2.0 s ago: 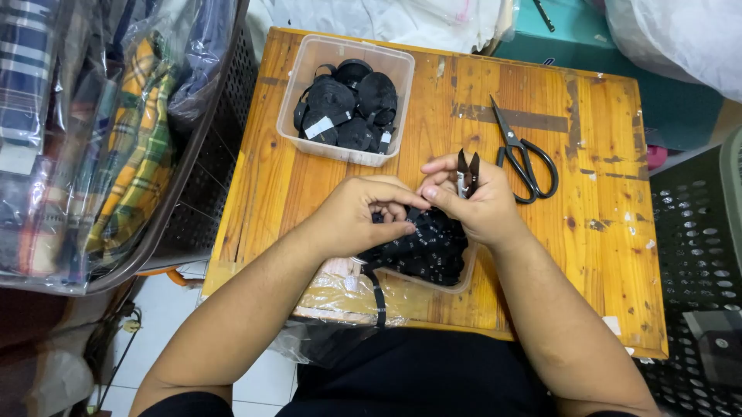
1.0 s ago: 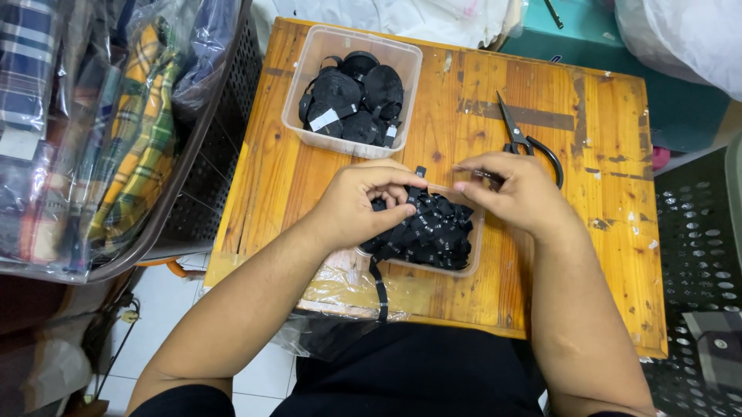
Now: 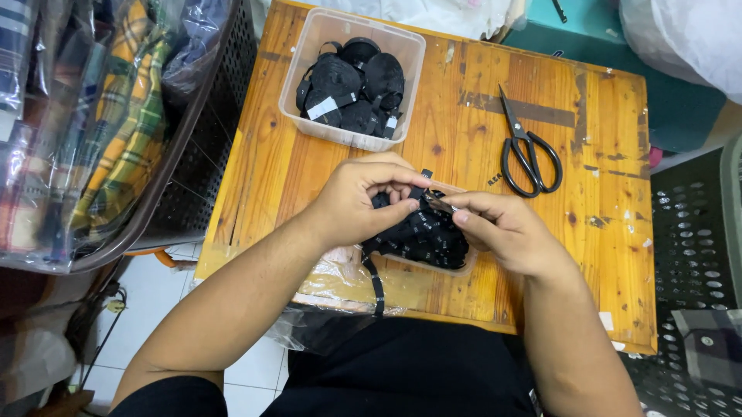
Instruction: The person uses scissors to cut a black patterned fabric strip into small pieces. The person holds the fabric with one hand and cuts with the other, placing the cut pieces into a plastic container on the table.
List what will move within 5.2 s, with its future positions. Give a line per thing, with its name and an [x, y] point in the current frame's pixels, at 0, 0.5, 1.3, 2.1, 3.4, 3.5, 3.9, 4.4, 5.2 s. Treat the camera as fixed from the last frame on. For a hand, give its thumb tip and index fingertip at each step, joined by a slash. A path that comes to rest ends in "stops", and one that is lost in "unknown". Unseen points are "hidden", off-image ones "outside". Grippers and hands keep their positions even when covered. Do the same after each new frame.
right hand: [457, 215]/[433, 205] [452, 215]/[433, 203] [447, 213]/[439, 205] [447, 213]/[441, 207] [448, 211]/[443, 206] [448, 212]/[442, 208] [448, 210]/[442, 207] [450, 208]/[442, 207] [463, 205]/[455, 200]

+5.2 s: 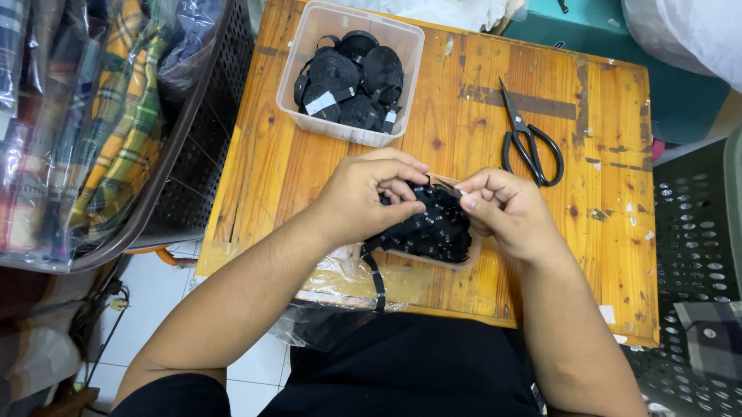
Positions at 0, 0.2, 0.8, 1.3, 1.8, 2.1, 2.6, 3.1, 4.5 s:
small metal thread snips: [452, 189] [464, 196] [468, 191] [471, 172] [450, 183] [451, 192] [443, 196] stops
black patterned fabric strip: [420, 195] [422, 195] [431, 205] [420, 187] [417, 182] [416, 183] [414, 186] stops
left hand: [420, 204]/[426, 179] [422, 207]/[427, 174] [433, 220]/[437, 201] [417, 205]/[430, 170] [413, 200]/[423, 163] [416, 199]/[425, 168] [417, 195]/[423, 173] [417, 198]/[426, 174] [419, 201]/[428, 174]
right hand: [463, 200]/[455, 194] [444, 205]/[445, 182] [445, 191]/[442, 185] [483, 188]/[468, 178] [473, 193]/[448, 184] [471, 199]/[448, 205] [460, 197]/[441, 199] [457, 200]/[437, 204] [456, 201]/[441, 205]

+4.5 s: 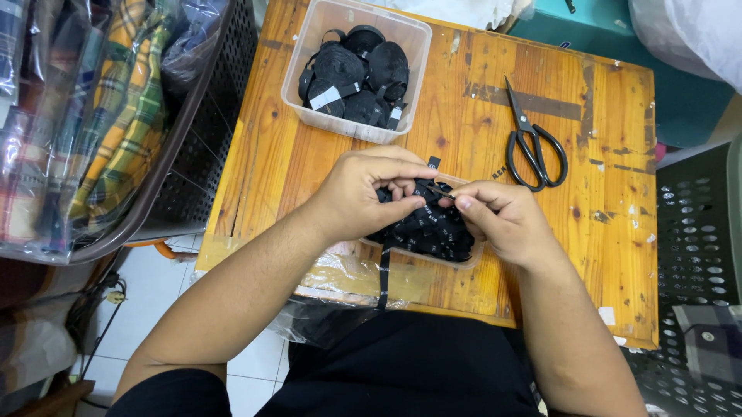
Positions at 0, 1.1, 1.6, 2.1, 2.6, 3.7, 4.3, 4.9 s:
small metal thread snips: [443, 195] [456, 191] [468, 203] [462, 200] [471, 188] [451, 194] stops
black patterned fabric strip: [423, 188] [425, 191] [429, 202] [432, 205] [433, 211] [418, 184] stops
left hand: [424, 199]/[434, 172] [418, 210]/[434, 168] [429, 209]/[442, 154] [437, 220]/[442, 136] [431, 223]/[449, 205] [413, 197]/[426, 165] [417, 204]/[436, 175] [414, 203]/[434, 169]
right hand: [461, 200]/[445, 204] [476, 199]/[455, 203] [441, 212]/[442, 194] [438, 205]/[439, 202] [452, 190]/[450, 182] [474, 205]/[456, 215] stops

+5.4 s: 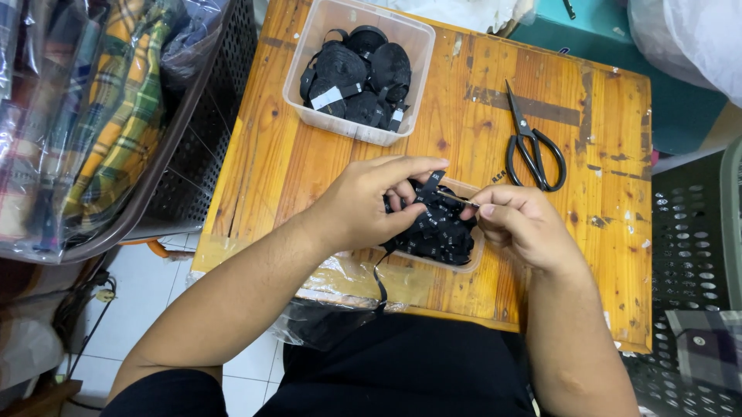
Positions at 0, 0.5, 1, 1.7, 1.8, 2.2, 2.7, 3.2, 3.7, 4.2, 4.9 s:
left hand: [419, 204]/[442, 165] [422, 205]/[439, 175] [417, 208]/[435, 178] [423, 216]/[443, 177] [425, 218]/[445, 176] stops

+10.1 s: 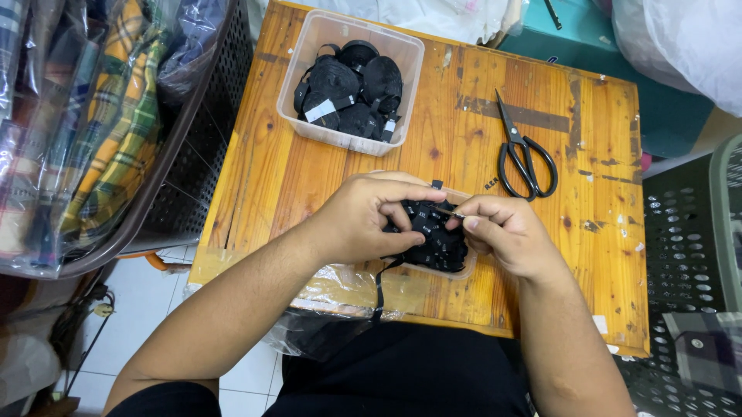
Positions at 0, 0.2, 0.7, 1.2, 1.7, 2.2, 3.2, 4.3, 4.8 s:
small metal thread snips: [450, 213] [450, 214] [449, 214] [453, 214] [480, 201] [472, 204] [454, 217] [448, 217] [446, 217]
left hand: [420, 236]/[441, 195] [420, 236]/[442, 194] [420, 238]/[443, 196] [412, 233]/[435, 185] [420, 226]/[417, 185] [414, 225]/[427, 201] [407, 231]/[426, 195] [414, 232]/[435, 194] [416, 230]/[438, 191]
right hand: [468, 221]/[450, 226] [468, 221]/[450, 226] [465, 222]/[448, 226] [475, 222]/[456, 230] [472, 209]/[461, 204] [483, 210]/[462, 215] [480, 226]/[458, 236] [468, 226]/[447, 233] [466, 225]/[448, 234]

